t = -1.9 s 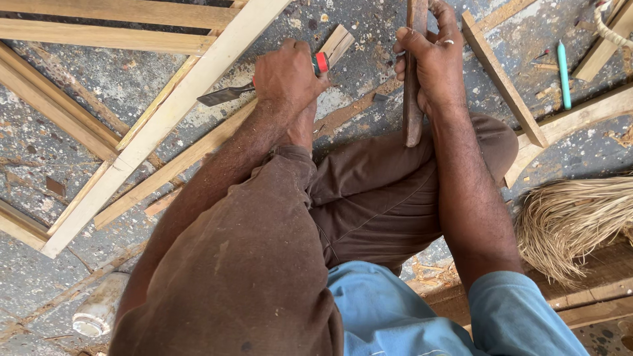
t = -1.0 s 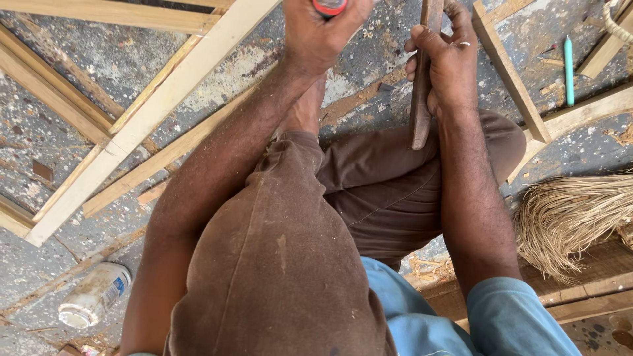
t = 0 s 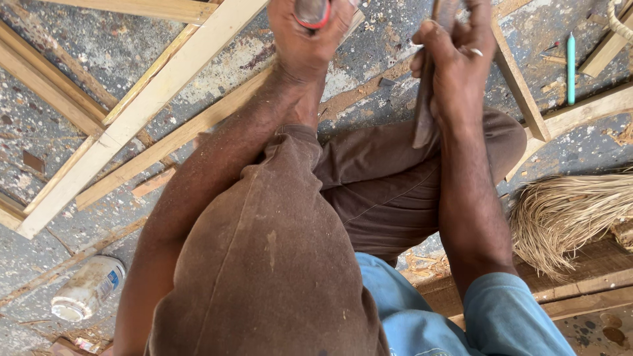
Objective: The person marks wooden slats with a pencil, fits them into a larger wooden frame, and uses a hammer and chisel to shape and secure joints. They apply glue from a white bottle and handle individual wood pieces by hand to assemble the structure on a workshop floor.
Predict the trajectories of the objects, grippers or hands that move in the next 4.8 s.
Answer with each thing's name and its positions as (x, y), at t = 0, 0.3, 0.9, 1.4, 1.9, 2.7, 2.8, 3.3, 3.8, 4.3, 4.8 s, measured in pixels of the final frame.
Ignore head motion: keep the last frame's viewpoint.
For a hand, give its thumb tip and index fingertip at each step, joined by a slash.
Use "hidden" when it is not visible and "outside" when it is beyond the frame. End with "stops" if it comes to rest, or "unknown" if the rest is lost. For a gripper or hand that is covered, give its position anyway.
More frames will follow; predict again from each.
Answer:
chisel with red and green handle: (317, 22) (321, 34) (324, 46) (327, 45) (331, 45) (289, 18) (284, 15) outside (212, 85) (197, 86) (197, 86)
hammer with wooden handle: (432, 59) (512, 48) (417, 89) (432, 79) (418, 72) (441, 81) (412, 72) (415, 23) outside (408, 5) (408, 5)
long wooden slat: (198, 126) (198, 126) (198, 126) (198, 126) (198, 126) (198, 126) (198, 126) (198, 126) (198, 126) (121, 155) outside
right hand: (432, 24)/outside (483, 69)/(532, 25) (417, 105)/(416, 81) (429, 106)/(426, 77) (429, 91)/(428, 70) (430, 102)/(437, 68) (428, 102)/(439, 65) (402, 22)/outside (408, 1)/outside (335, 35)/(325, 13) outside

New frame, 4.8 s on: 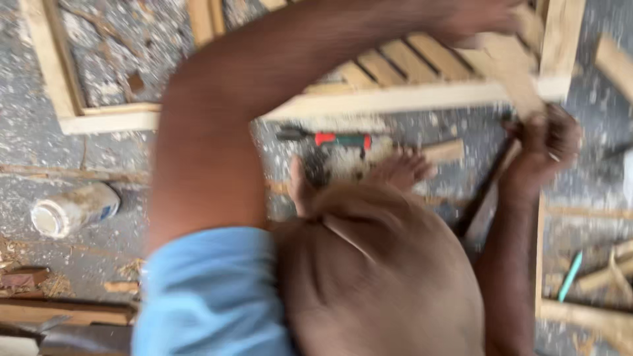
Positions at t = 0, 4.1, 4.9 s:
long wooden slat: (509, 64) outside outside
right hand: (538, 115)/(543, 109) (533, 36)/(536, 25) (527, 45)/(538, 43)

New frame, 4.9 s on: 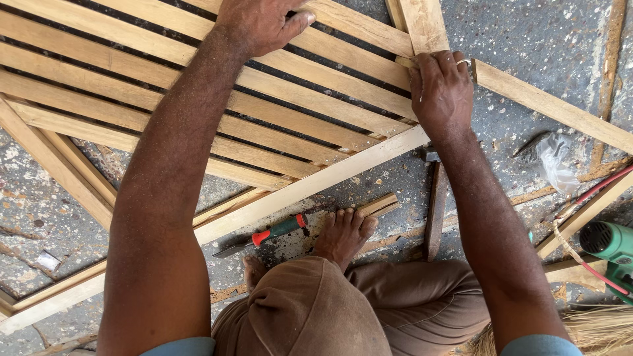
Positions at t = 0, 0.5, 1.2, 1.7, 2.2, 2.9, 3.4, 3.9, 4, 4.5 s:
long wooden slat: (331, 14) (324, 9) outside outside outside (206, 5) stops
small wooden spacer: (405, 62) (410, 62) (414, 54) (413, 47) (412, 46) (405, 60) stops
right hand: (411, 64)/(420, 59) (420, 72)/(424, 62) (417, 66)/(426, 55) (415, 55)/(424, 44) (409, 48)/(424, 25) (431, 207)/(439, 199) (416, 223)/(429, 210) (404, 234)/(403, 219) (403, 240)/(399, 223) (396, 235)/(405, 221)

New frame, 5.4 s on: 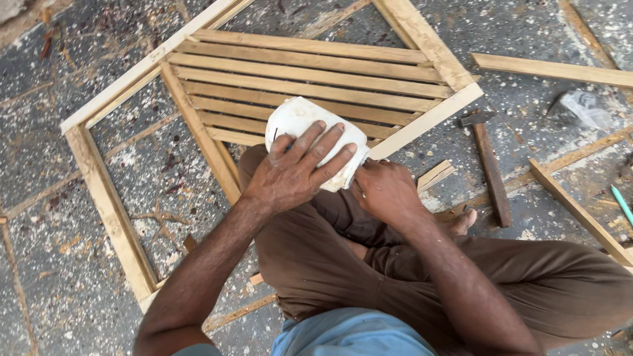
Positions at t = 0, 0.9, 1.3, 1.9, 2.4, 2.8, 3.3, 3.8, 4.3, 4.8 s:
white glue bottle: (315, 141) (358, 146) (376, 135) (379, 132) (382, 131) (380, 132) (380, 135) (366, 136) (345, 111) (230, 107)
left hand: (327, 168)/(351, 148) (374, 179)/(415, 153) (394, 176)/(444, 152) (400, 175)/(446, 153) (409, 171)/(452, 147) (403, 172)/(447, 148) (394, 166)/(436, 145) (363, 170)/(412, 134) (344, 151)/(339, 77) (256, 132)/(200, 98)
right hand: (352, 185)/(360, 172) (358, 188)/(365, 166) (360, 185)/(374, 152) (362, 186)/(375, 156) (370, 186)/(378, 162) (365, 184)/(372, 160) (369, 189)/(373, 164) (368, 185)/(368, 168) (392, 162)/(380, 152) (425, 147)/(424, 132)

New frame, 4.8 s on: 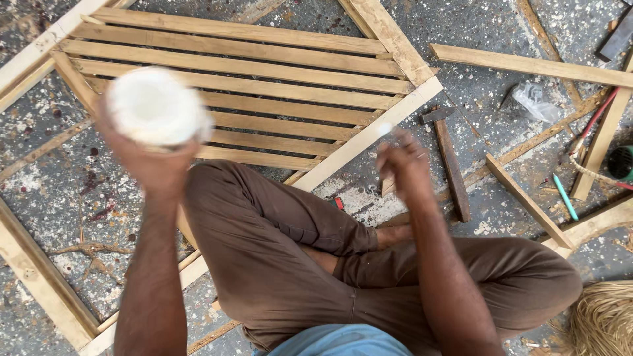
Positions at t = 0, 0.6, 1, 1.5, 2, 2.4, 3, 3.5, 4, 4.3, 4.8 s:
long wooden slat: (237, 32) (237, 32) (232, 35) (235, 40) (242, 51) (203, 183) (211, 216) stops
white glue bottle: (158, 111) (92, 263) (92, 256) stops
small wooden spacer: (385, 56) (386, 56) (425, 83) (404, 152) (398, 156) (398, 156) hidden hidden hidden hidden hidden
left hand: (197, 141)/(113, 109) (107, 230)/(49, 243) (317, 62)/(312, 34) (342, 60)/(334, 42) (345, 76)/(340, 58) (355, 164)/(342, 123) (356, 190)/(344, 153) stops
right hand: (388, 146)/(386, 129) (398, 64)/(409, 29) (424, 97)/(446, 72) (415, 150)/(442, 126) (441, 137)/(467, 115) (426, 176)/(437, 145) (420, 179)/(398, 153) (430, 168)/(401, 154) (439, 156)/(407, 139) (424, 175)/(391, 161) (429, 172)/(392, 164)

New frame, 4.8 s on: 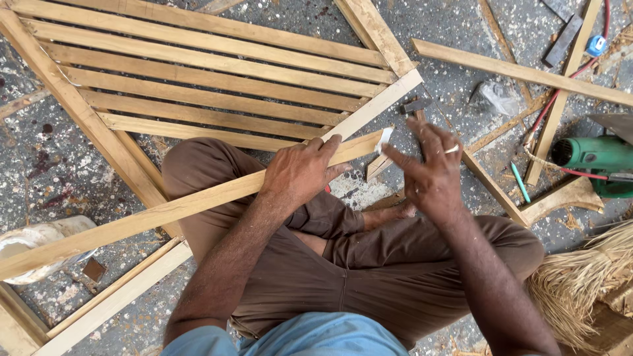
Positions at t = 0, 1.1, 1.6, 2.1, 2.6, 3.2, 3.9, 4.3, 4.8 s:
long wooden slat: (188, 205) (189, 202) (199, 203) stops
left hand: (347, 170)/(335, 136) (345, 169)/(327, 153) (344, 171)/(324, 168) (343, 172)/(325, 166) (343, 173)/(328, 165) (342, 175)/(329, 163) (343, 177)/(329, 166) stops
right hand: (414, 154)/(382, 145) (401, 168)/(409, 142) (369, 185)/(385, 144) (402, 177)/(393, 145) (402, 174)/(390, 153) (394, 175)/(384, 147) (401, 175)/(394, 146) (387, 180)/(377, 155) (395, 181)/(393, 150)

